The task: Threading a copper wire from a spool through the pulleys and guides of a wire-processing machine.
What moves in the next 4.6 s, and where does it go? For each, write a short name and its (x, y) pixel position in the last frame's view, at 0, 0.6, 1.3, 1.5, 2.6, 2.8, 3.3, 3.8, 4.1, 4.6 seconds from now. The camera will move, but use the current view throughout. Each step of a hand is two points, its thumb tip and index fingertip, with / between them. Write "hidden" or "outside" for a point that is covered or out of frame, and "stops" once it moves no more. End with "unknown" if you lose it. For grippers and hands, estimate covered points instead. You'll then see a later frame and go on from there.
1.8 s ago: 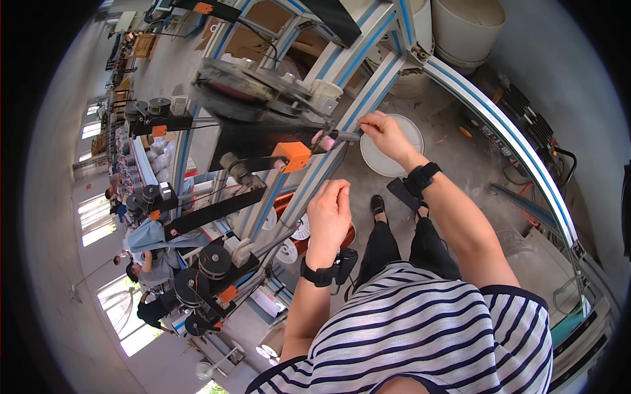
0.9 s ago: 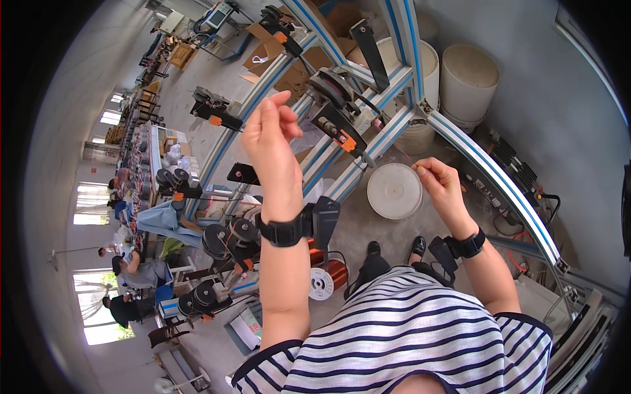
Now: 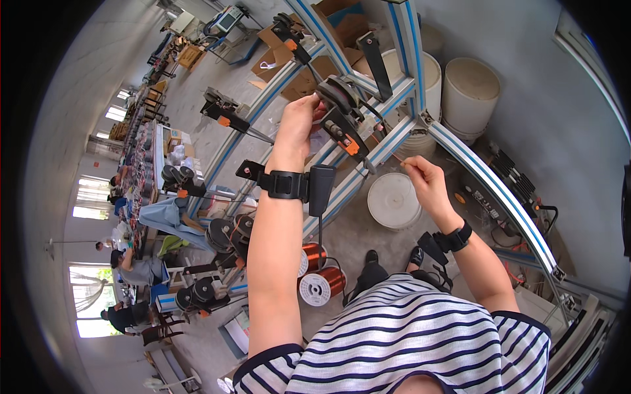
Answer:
thin copper wire: (386, 164) (325, 49) (403, 112) (375, 99) (319, 72) (334, 74) stops
left hand: (317, 93)/(326, 100) outside (342, 94)/(375, 89) (302, 80)/(327, 75) (300, 66)/(305, 65) (314, 66)/(321, 66) stops
right hand: (406, 165)/(403, 165) (396, 79)/(393, 75) (421, 130)/(422, 116) (429, 126)/(428, 115) (323, 171)/(338, 121) (322, 169)/(340, 119) (323, 166)/(343, 119) stops

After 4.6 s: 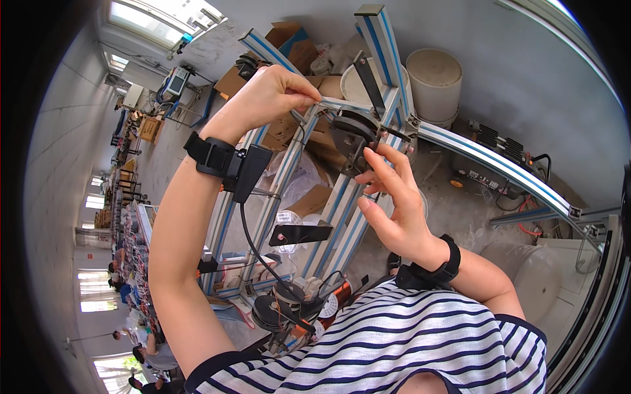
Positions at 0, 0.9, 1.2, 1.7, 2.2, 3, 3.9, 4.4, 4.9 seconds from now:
thin copper wire: (330, 103) (337, 117) (338, 117) (338, 115) (338, 116) (406, 148) (422, 145) (448, 175) (442, 163)
left hand: (308, 102)/(315, 99) (315, 117)/(317, 116) (313, 117)/(316, 114) (313, 113)/(316, 110) (315, 111)/(316, 106) (320, 109)/(328, 92) (367, 227)/(378, 198) (397, 168)/(380, 148) (401, 166)/(382, 131)
right hand: (364, 203)/(367, 150) (359, 210)/(386, 148) (361, 211)/(387, 147) unknown

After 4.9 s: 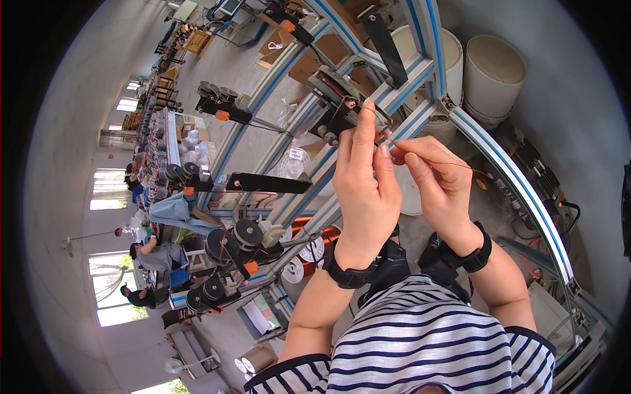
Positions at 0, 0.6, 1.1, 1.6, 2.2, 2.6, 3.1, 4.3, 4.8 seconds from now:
thin copper wire: (434, 162) (379, 116) (362, 105) (357, 105) (360, 104) (358, 105) (358, 104) (397, 144) (446, 175)
left hand: (383, 148)/(368, 102) (372, 154)/(362, 109) (343, 117)/(334, 112) (341, 116)/(333, 115) (341, 115)/(333, 114) (339, 111)/(332, 109) (340, 115)/(334, 115) (347, 125)/(333, 112) (334, 168)/(333, 162)
right hand: (404, 157)/(397, 145) (395, 129)/(387, 114) (369, 113)/(372, 111) (369, 116)/(365, 111) (375, 113)/(374, 103) (367, 120)/(366, 112) (370, 132)/(364, 114) (412, 159)/(415, 157) (500, 229)/(499, 232)

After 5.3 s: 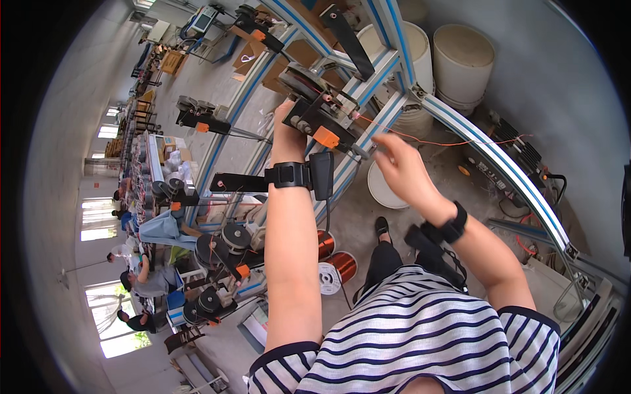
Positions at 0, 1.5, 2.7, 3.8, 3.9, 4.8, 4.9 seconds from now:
folded gray felt pad: (345, 103) (344, 105) (363, 103) (376, 148) stops
left hand: (311, 96)/(314, 89) (307, 85)/(308, 80) (299, 103)/(302, 100) (369, 165)/(372, 154) (370, 165)/(373, 153) (378, 155)/(371, 144) (378, 156)/(374, 144)
right hand: (380, 155)/(376, 138) (352, 102)/(349, 106) (374, 104)/(370, 100) (389, 162)/(384, 146) (387, 164)/(384, 146) (386, 161)/(386, 137) (385, 164)/(384, 138)

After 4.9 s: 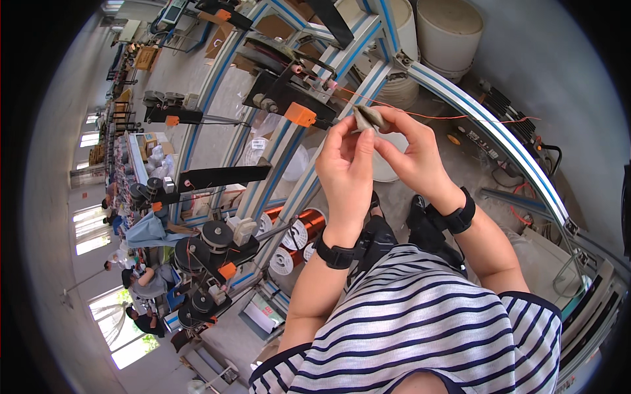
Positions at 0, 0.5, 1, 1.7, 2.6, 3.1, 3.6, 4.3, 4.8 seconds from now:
thin copper wire: (434, 117) (434, 117) (434, 117) (434, 117) (381, 99) (392, 103) (383, 97) (361, 103) (370, 106)
folded gray felt pad: (368, 118) (363, 121) (362, 125) (372, 119) (329, 74) (328, 78) (328, 78) (324, 81) (326, 84)
left hand: (366, 130)/(360, 117) (347, 132)/(350, 121) (346, 140)/(346, 127) (360, 143)/(362, 128) (413, 109)/(425, 108) (426, 126)/(429, 120) (413, 144)/(410, 121) (377, 113)/(387, 104) (393, 123)/(397, 120)
right hand: (374, 139)/(372, 110) (385, 122)/(375, 110) (389, 120)/(376, 113) (383, 130)/(376, 112) (335, 74)/(327, 69) (391, 191)/(385, 182) (410, 94)/(401, 97) (334, 102)/(335, 106) (341, 105)/(334, 105)

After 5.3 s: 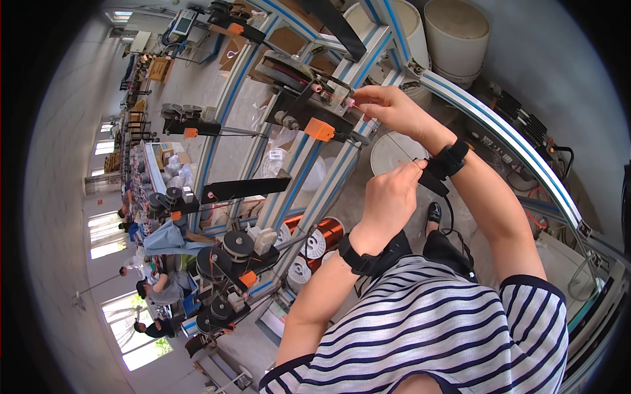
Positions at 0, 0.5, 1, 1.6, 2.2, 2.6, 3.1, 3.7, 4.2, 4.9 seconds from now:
thin copper wire: (394, 142) (390, 147) (389, 142) (382, 136) (385, 140) (380, 134) (385, 141) (384, 140) (378, 137) (381, 155)
left hand: (413, 176)/(423, 163) (402, 177)/(407, 169) (397, 177)/(403, 169) (398, 178)/(403, 169) (398, 178)/(405, 168) (398, 176)/(404, 167) (396, 181)/(399, 168) (395, 172)/(398, 160) (391, 173)/(393, 158) (406, 198)/(412, 187)
right hand: (359, 108)/(349, 101) (358, 104)/(341, 97) (361, 114)/(345, 103) (356, 107)/(338, 98) (362, 113)/(340, 103) (383, 95)/(375, 88) (348, 106)/(347, 112) (355, 95)/(345, 79) (337, 90)/(338, 96) (370, 113)/(364, 128)

